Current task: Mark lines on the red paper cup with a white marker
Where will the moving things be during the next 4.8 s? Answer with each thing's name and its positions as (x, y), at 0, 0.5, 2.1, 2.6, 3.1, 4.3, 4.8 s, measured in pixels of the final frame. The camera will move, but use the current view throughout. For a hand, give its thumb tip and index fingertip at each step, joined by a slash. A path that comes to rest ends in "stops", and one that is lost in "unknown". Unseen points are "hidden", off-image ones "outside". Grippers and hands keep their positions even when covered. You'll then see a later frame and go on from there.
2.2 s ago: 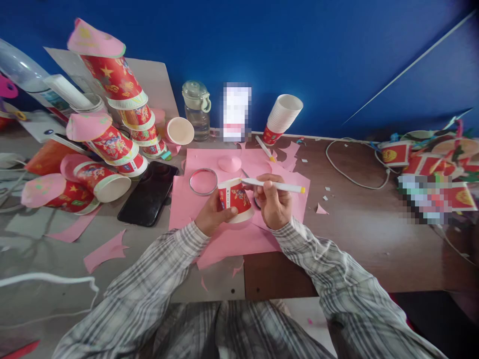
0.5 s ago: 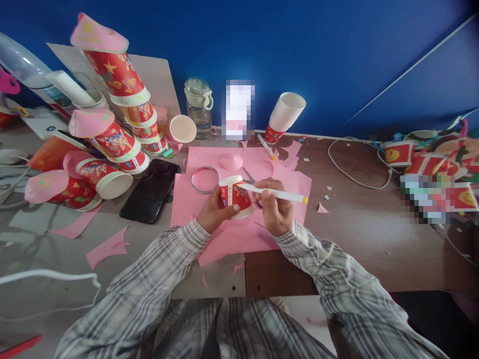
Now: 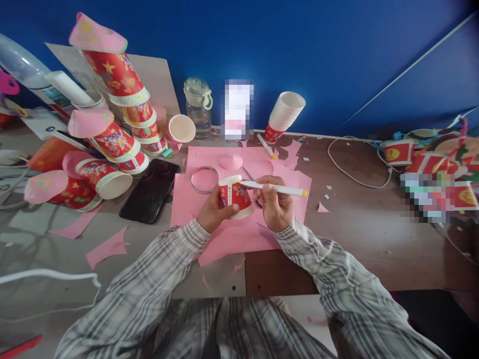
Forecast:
white marker with yellow end: (274, 188) (274, 188) hidden (272, 191) (270, 194) stops

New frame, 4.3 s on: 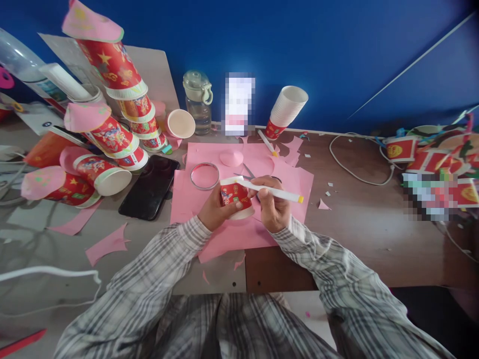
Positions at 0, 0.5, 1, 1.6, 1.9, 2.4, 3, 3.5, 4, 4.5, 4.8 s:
right hand: (265, 191)/(254, 184) (262, 193)/(251, 185) (259, 195)/(250, 186) (255, 196)/(247, 187) (258, 195)/(248, 190) (263, 191)/(251, 184) (269, 183)/(257, 181) (259, 197)/(248, 190) (265, 187)/(254, 185) (270, 182)/(258, 183) (267, 187)/(255, 183)

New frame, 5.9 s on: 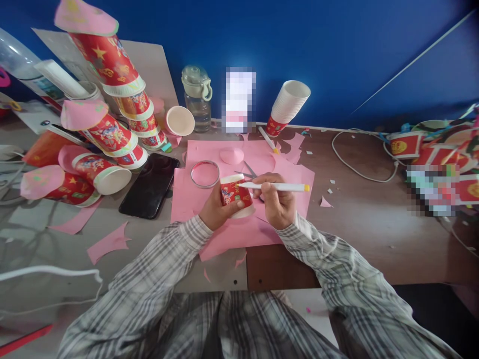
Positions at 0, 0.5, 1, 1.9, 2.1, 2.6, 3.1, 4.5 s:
right hand: (268, 184)/(255, 182) (279, 182)/(262, 177) (269, 193)/(254, 185) (266, 188)/(253, 180) (264, 190)/(253, 181) (266, 189)/(253, 184) (269, 183)/(257, 178) (266, 187)/(254, 182)

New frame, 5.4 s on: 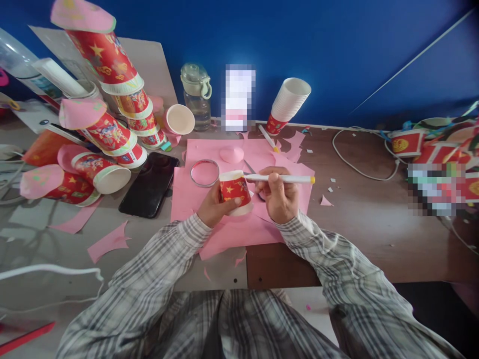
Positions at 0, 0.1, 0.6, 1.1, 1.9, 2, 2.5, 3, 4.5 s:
white marker with yellow end: (279, 178) (279, 180) (283, 178) (274, 195) (256, 233) (260, 233) (276, 196) (276, 189) (272, 183)
left hand: (243, 200)/(238, 180) (243, 200)/(238, 179) (241, 198)/(238, 179) (241, 200)/(241, 189) (231, 199)/(240, 191) (233, 197)/(242, 190) (228, 189)/(240, 176) (238, 197)/(236, 173) (240, 197)/(237, 172)

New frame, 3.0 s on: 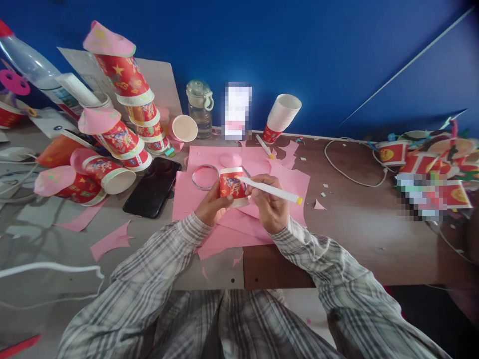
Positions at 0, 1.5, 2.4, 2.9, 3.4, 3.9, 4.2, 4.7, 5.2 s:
red paper cup: (234, 186) (232, 185) (236, 188) (236, 187) (231, 183) (230, 184) (229, 185) (228, 186) (224, 180)
white marker with yellow end: (269, 189) (267, 185) (273, 176) (276, 174) (279, 172) (280, 172) (281, 172) (282, 175) (272, 179)
left hand: (236, 197)/(235, 176) (238, 198)/(236, 176) (239, 200)/(238, 176) (235, 198)/(237, 177) (224, 191)/(235, 180) (220, 190)/(234, 181) (218, 191)/(236, 183) (214, 192)/(236, 182) (211, 185)/(230, 178)
right hand: (256, 191)/(253, 181) (253, 190)/(249, 190) (261, 178)/(257, 175) (264, 176)/(259, 174) (267, 174)/(261, 173) (267, 173)/(262, 173) (268, 174)/(262, 172) (269, 177)/(263, 173) (261, 182)/(254, 184)

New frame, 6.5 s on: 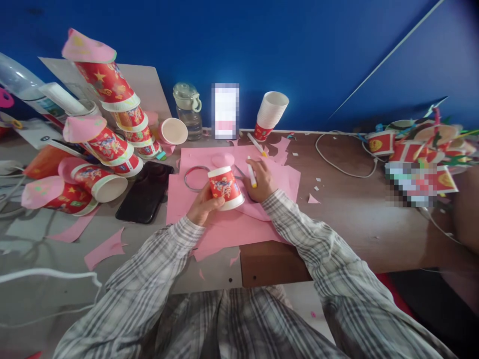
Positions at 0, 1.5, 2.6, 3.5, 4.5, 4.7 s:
red paper cup: (225, 188) (227, 186) (227, 187) (191, 168) (186, 165) (186, 165)
white marker with yellow end: (251, 175) (253, 145) (245, 144) stops
left hand: (225, 199)/(225, 180) (232, 198)/(224, 180) (231, 199)/(223, 179) (195, 177)/(187, 165) (190, 175)/(180, 161) (191, 175)/(181, 162)
right hand: (242, 178)/(246, 161) (250, 150)/(247, 142) (240, 152)/(241, 140) (233, 189)/(230, 178) (240, 179)/(242, 171) (258, 167)/(257, 162)

